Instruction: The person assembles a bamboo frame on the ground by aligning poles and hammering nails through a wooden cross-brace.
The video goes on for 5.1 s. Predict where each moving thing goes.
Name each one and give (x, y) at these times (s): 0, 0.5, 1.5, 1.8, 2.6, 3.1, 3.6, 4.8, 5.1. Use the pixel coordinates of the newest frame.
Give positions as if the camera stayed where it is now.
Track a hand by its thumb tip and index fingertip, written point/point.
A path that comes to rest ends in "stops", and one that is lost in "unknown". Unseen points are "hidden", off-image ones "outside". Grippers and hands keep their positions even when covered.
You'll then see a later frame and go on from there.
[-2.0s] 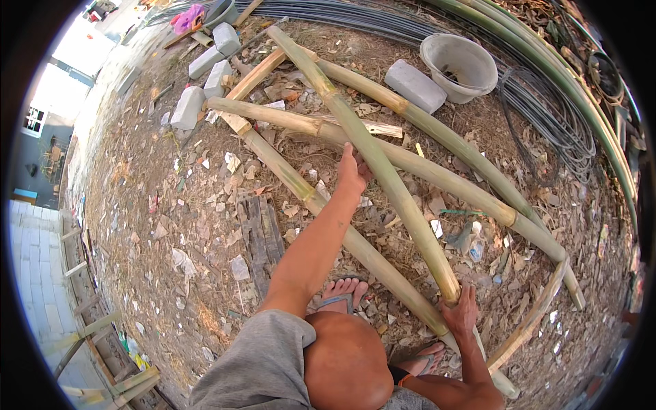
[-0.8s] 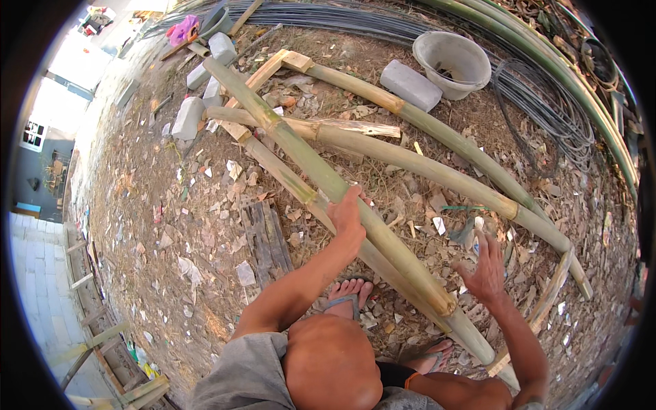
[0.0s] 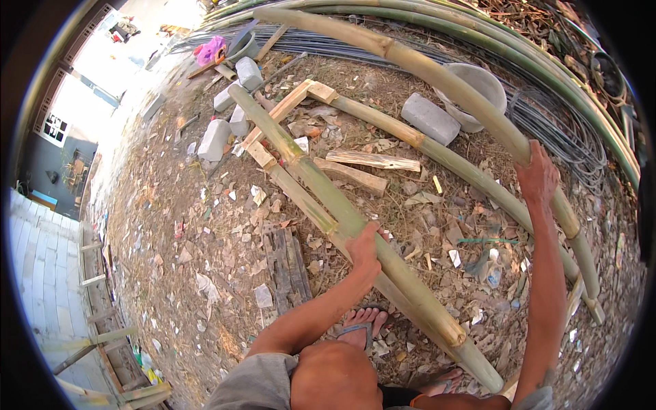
green bamboo pole: (359, 231) (406, 209) (406, 227) (395, 231) (385, 217) (370, 223) (400, 207) (399, 216) (408, 219)
tan bamboo pole: (474, 102) (440, 138) (449, 189) (425, 196) (429, 137) (429, 156) (419, 174) (427, 193) (440, 196)
left hand: (377, 223)/(372, 228) (414, 198)/(411, 203) (407, 195)/(404, 197) (394, 202)/(395, 204) (399, 208)/(392, 212) (386, 215)/(380, 218) (414, 196)/(412, 200) (409, 202)/(405, 204) (414, 201)/(409, 204)
right hand: (516, 163)/(528, 146) (499, 191)/(508, 172) (462, 207)/(461, 190) (445, 217)/(449, 203) (475, 187)/(484, 165) (467, 199)/(475, 178) (464, 204)/(468, 186) (464, 217)/(466, 192) (467, 226)/(474, 194)

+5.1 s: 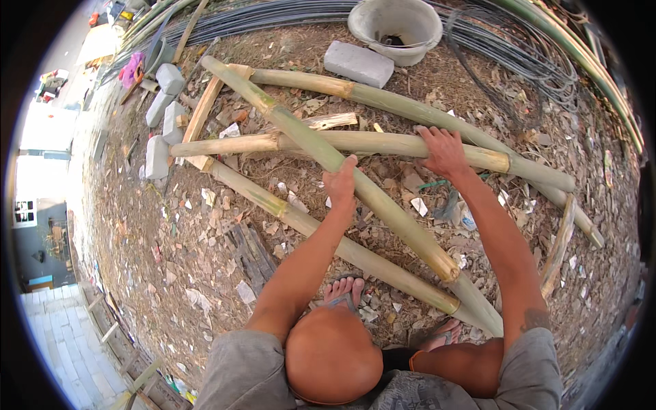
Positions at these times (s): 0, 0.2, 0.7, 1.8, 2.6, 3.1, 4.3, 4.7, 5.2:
green bamboo pole: (352, 177) (343, 183) (382, 212) (381, 217) (352, 208) (355, 205) (343, 172) (343, 175) (338, 176)
tan bamboo pole: (379, 142) (394, 140) (442, 154) (442, 154) (431, 156) (427, 163) (372, 154) (375, 154) (379, 157)
left hand: (352, 156)/(348, 160) (332, 152)/(330, 156) (322, 143)/(323, 148) (328, 157)/(326, 160) (322, 157)/(322, 162) (332, 156)/(329, 161) (349, 156)/(344, 160) (346, 157)/(339, 159) (346, 159)/(336, 164)
right hand: (422, 165)/(420, 129) (404, 171)/(416, 135) (508, 306)/(513, 296) (486, 308)/(506, 284) (432, 171)/(447, 149) (433, 180)/(447, 160) (445, 179)/(453, 155) (443, 179)/(452, 155) (441, 183)/(451, 158)

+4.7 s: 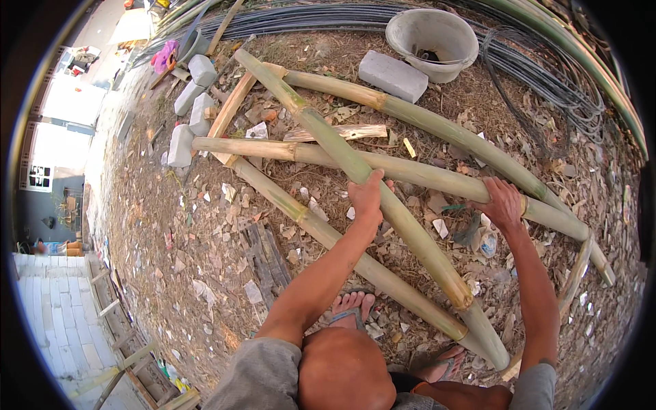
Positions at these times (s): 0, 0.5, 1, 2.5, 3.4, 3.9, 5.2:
green bamboo pole: (375, 188) (364, 197) (368, 203) (419, 244) (402, 237) (393, 230) (369, 177)
tan bamboo pole: (410, 171) (410, 183) (416, 183) (421, 162) stops
left hand: (381, 169)/(374, 171) (381, 172)/(369, 175) (379, 175)/(368, 176) (318, 236)/(310, 223) (338, 260)/(336, 244) (353, 246)/(352, 227) (333, 277)/(329, 263)
right hand: (473, 207)/(486, 183) (471, 211)/(485, 187) (471, 207)/(484, 186) (502, 354)/(521, 348) (491, 320)/(505, 314) (482, 317)/(485, 319) (511, 319)/(516, 314)

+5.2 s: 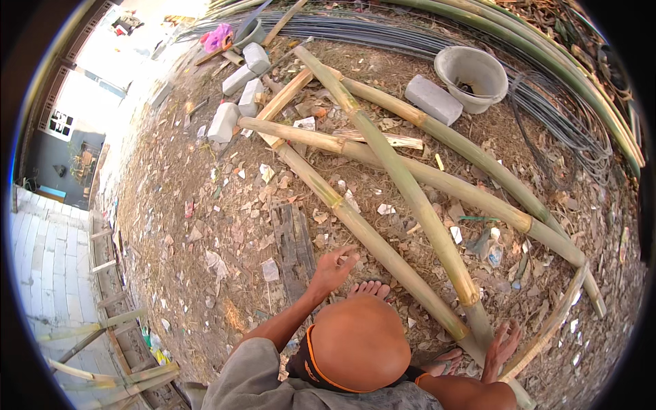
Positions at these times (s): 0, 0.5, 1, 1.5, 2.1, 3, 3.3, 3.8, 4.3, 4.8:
weathered grey wooden plank: (294, 251) (294, 251) (294, 251) (291, 246) (283, 243) (269, 228) stops
left hand: (357, 258)/(353, 248) (333, 223)/(323, 199) (302, 227)/(293, 212) (314, 265)/(272, 255) (299, 259)/(258, 242) outside/(173, 402) outside (113, 291)/(138, 298) (144, 338)/(168, 348) (134, 261)/(160, 279)
right hand: (508, 324)/(512, 322) (546, 309)/(557, 296) (521, 294)/(537, 272) (520, 299)/(532, 278) (527, 297)/(540, 275) outside unknown

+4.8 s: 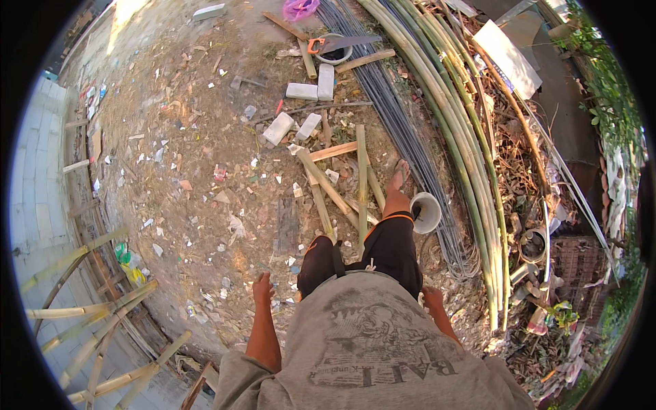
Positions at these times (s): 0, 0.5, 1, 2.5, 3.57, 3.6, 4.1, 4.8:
left hand: (268, 271)/(265, 272) (334, 263)/(326, 273) (362, 143)/(343, 155) (390, 107)/(390, 124) (356, 126)/(356, 132) (353, 129)/(352, 135) (322, 125)/(320, 140) (322, 123)/(315, 131)
right hand: (418, 291)/(420, 286) (467, 181)/(470, 177) (465, 119)/(464, 122) (429, 46)/(435, 51) (385, 48)/(386, 47) (377, 48)/(378, 47) (348, 41)/(355, 44) (342, 29)/(349, 29)

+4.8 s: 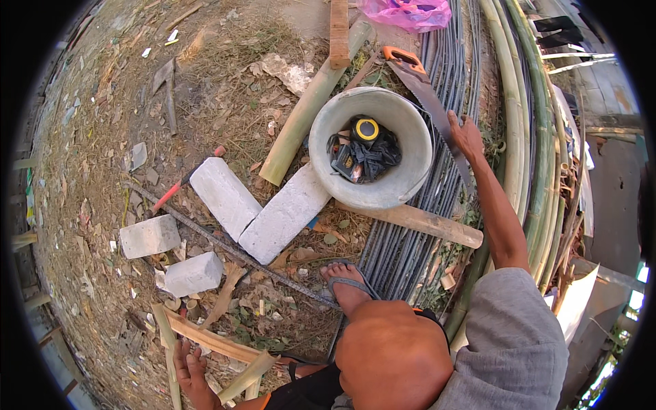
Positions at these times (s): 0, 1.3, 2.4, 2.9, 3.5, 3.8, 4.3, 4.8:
hand saw with orange handle: (430, 106) (409, 108) stops
bunch of metal nails: hidden hidden (293, 268) (276, 291) (288, 305) (265, 308) (267, 297) (269, 294)
left hand: (187, 357)/(178, 343) (247, 396)/(221, 386) (283, 278)/(275, 257) (264, 298)/(263, 287) (273, 291)/(273, 284) (247, 299)/(253, 290) (244, 295)/(260, 282) (248, 289)/(255, 277)
right hand: (452, 112)/(461, 122) (368, 173)/(375, 162) (309, 264)/(313, 266) (285, 286)/(288, 282) (314, 266)/(310, 254) (363, 177)/(359, 176) (357, 164)/(361, 164) (367, 163)/(372, 157)

